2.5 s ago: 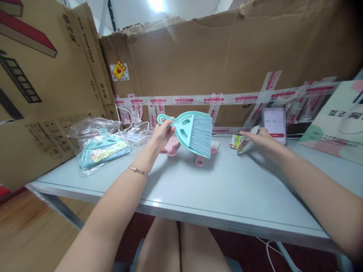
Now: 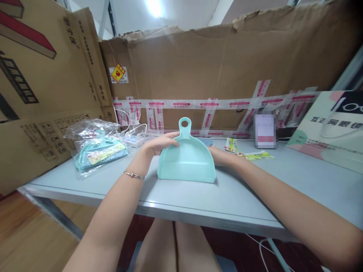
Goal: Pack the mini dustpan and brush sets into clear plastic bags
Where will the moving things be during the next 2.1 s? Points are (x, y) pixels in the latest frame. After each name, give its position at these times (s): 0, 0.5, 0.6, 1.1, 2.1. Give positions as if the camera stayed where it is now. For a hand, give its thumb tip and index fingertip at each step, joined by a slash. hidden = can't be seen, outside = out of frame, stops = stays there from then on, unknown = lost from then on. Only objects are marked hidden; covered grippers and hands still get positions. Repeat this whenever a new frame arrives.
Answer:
teal mini brush: (206, 142) (211, 134) (212, 132) (218, 122) (187, 156)
left hand: (180, 147)/(189, 138) (186, 147)/(191, 142) (185, 146)/(190, 140) (181, 145)/(186, 137) (191, 145)/(191, 139)
right hand: (202, 159)/(196, 157) (201, 154)/(195, 153) (201, 149)/(197, 148) (228, 117)/(231, 116) (192, 142)/(192, 134)

